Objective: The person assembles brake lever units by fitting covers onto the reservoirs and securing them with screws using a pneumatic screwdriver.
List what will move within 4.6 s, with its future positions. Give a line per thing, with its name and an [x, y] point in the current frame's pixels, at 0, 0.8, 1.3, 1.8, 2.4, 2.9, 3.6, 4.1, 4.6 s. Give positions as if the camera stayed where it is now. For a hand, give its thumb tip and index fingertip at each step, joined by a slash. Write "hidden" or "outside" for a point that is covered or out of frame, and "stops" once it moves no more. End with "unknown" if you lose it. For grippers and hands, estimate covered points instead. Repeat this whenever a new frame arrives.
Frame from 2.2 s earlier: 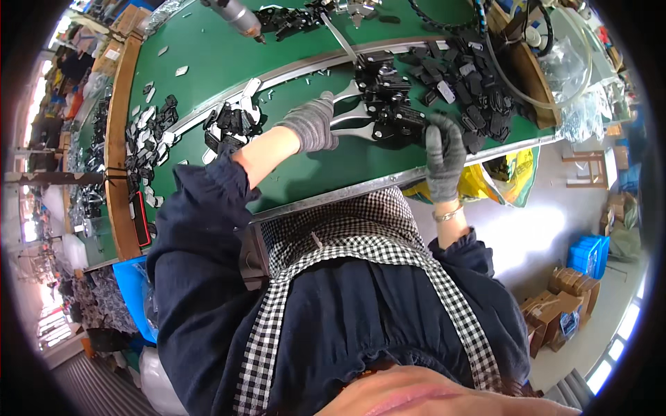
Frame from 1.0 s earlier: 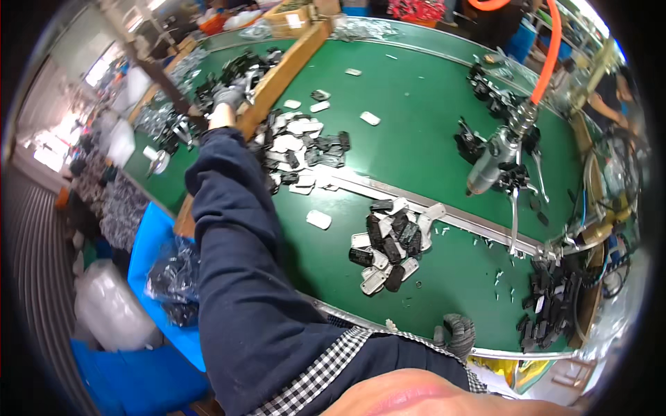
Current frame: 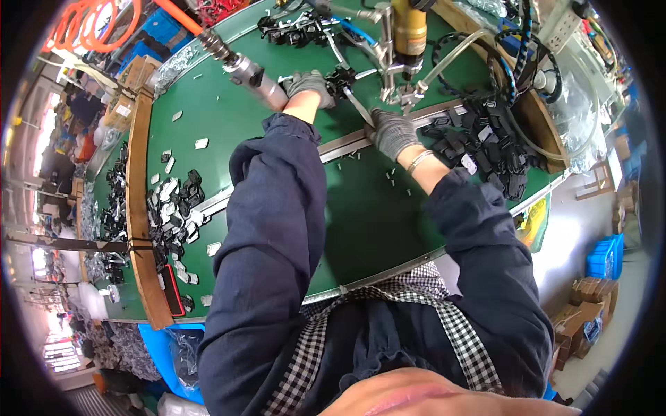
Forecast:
brake lever unit with black reservoir: [344, 87] [411, 159] [390, 205] [389, 206] [423, 221] [423, 217] [424, 223] stops
brake lever unit with black reservoir: [317, 85] [339, 167] [362, 165] [368, 160] [392, 174] [402, 185] [400, 213] stops
brake lever unit with black reservoir: [291, 85] [325, 176] [338, 207] [338, 212] [338, 212] [338, 212] [321, 207] [381, 178] [387, 197]
left hand: [332, 102]/[315, 70] [318, 181]/[327, 164] [314, 215]/[337, 203] [346, 175]/[342, 162] [372, 188]/[374, 189] [379, 190]/[371, 188] [303, 216]/[293, 211] [347, 181]/[348, 175] [351, 205]/[346, 189]
right hand: [369, 128]/[376, 117] [423, 219]/[432, 201] [411, 240]/[416, 210] [400, 194]/[390, 169] [428, 213]/[435, 189] [427, 206]/[434, 182] [447, 199]/[456, 174] [428, 207]/[435, 178] [430, 217]/[434, 189]

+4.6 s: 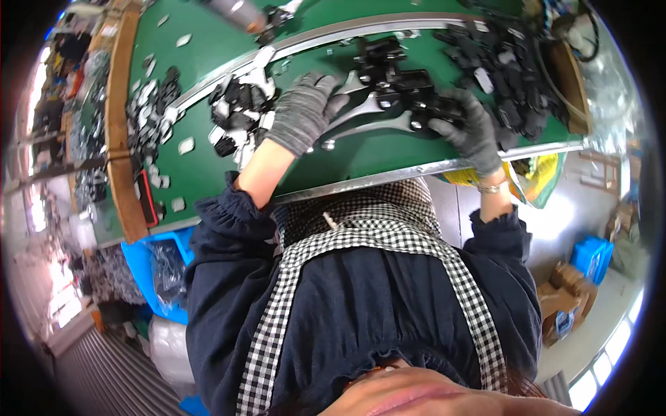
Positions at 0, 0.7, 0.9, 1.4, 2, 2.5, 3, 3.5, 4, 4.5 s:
black reservoir cover: hidden hidden hidden [484, 40] [395, 76] [389, 64] [383, 48] [383, 50] [380, 37] [380, 37]
black and white reservoir gasket: hidden hidden [271, 96] [324, 76] [373, 77] hidden hidden hidden hidden hidden
left hand: [340, 97]/[336, 79] [277, 98]/[274, 87] [260, 88]/[253, 80] [319, 61]/[328, 56] [407, 87]/[383, 35] [379, 54]/[373, 47] [366, 47]/[366, 41] [373, 45]/[369, 43] [300, 103]/[302, 87] [274, 77]/[277, 63]
right hand: [432, 126]/[441, 96] [489, 89]/[497, 77] [474, 58]/[485, 47] [480, 44]/[480, 36] [415, 63]/[411, 55] [400, 49]/[401, 40] [387, 39]/[388, 29] [384, 43]/[382, 39] [477, 44]/[480, 37] [453, 54]/[455, 43]

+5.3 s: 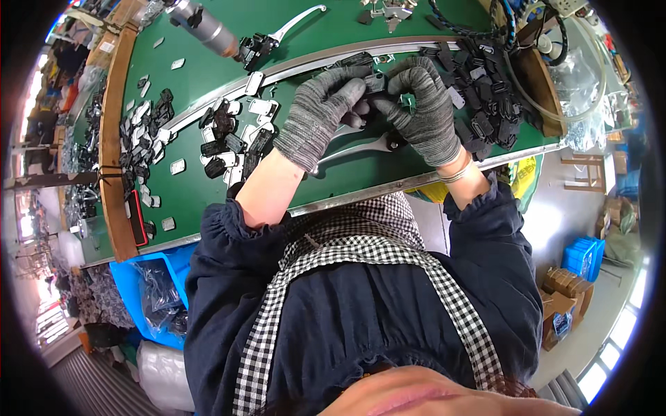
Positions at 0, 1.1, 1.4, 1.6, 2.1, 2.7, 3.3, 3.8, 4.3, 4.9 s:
black reservoir cover: [376, 83] [375, 90] [392, 70] [382, 92] stops
black reservoir cover: hidden hidden hidden hidden hidden [454, 50] [360, 87] [382, 85] [429, 102] [406, 123]
black and white reservoir gasket: hidden hidden hidden hidden hidden [271, 108] [349, 92] hidden hidden hidden
left hand: [361, 86]/[364, 78] [363, 79]/[355, 65] [358, 81]/[348, 66] [364, 101]/[359, 83] [382, 105]/[369, 82] [256, 116]/[260, 100] [339, 86]/[345, 70] [369, 79]/[370, 76] [382, 111]/[376, 94] [389, 159]/[384, 122]
right hand: [376, 100]/[391, 84] [374, 87]/[379, 62] [397, 60]/[396, 51] [387, 79]/[392, 78] [388, 87]/[395, 76] [449, 51]/[459, 47] [376, 76]/[370, 67] [395, 77]/[394, 68] [437, 83]/[438, 75] [413, 118]/[418, 115]

